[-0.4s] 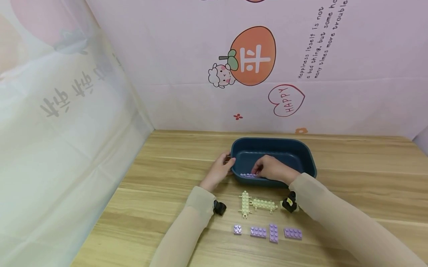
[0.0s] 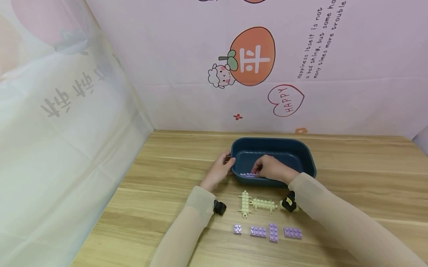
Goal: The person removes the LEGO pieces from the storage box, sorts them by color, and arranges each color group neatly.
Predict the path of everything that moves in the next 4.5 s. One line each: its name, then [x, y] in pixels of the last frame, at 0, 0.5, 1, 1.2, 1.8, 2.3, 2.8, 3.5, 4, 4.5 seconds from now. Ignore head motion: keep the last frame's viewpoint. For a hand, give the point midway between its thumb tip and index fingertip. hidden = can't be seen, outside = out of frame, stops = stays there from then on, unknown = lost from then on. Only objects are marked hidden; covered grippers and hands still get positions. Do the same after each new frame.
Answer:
long purple LEGO brick: [251, 175] [252, 175] [256, 168] [259, 165] [281, 169] [302, 186] [312, 204] [323, 225] [325, 235] [324, 236]
right hand: [258, 175] [258, 174] [261, 169] [264, 166] [286, 171] [305, 188] [315, 206] [325, 227] [328, 236] [327, 238]

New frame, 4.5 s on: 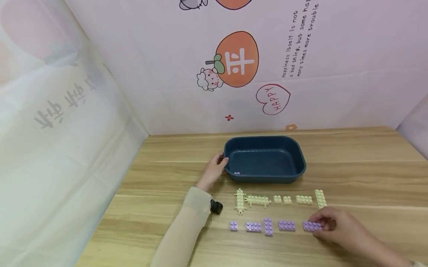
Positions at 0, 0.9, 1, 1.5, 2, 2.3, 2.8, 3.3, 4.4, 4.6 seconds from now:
right hand: [316, 228] [321, 227] [322, 225] [321, 217] [316, 206] [310, 197] [296, 178] [281, 170] [254, 164] [250, 163]

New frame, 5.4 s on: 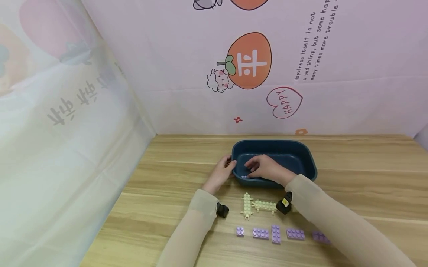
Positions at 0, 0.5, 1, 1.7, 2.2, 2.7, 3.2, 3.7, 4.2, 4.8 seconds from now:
small square purple LEGO brick: [244, 177] [244, 177] [244, 176] [243, 175] [244, 174] [244, 173] [246, 168] [256, 162] [270, 161] [286, 163]
right hand: [250, 171] [248, 174] [249, 175] [249, 175] [249, 173] [249, 174] [251, 167] [260, 163] [274, 162] [291, 164]

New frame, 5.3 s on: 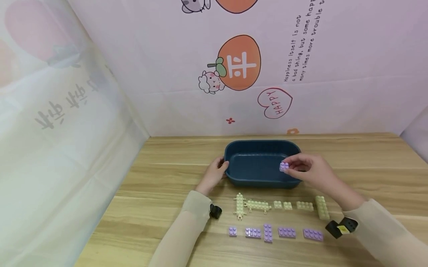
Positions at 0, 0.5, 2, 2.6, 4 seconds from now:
small square purple LEGO brick: [284, 167] [307, 178] [337, 235] stops
right hand: [288, 167] [311, 178] [339, 234] [338, 234] [339, 213]

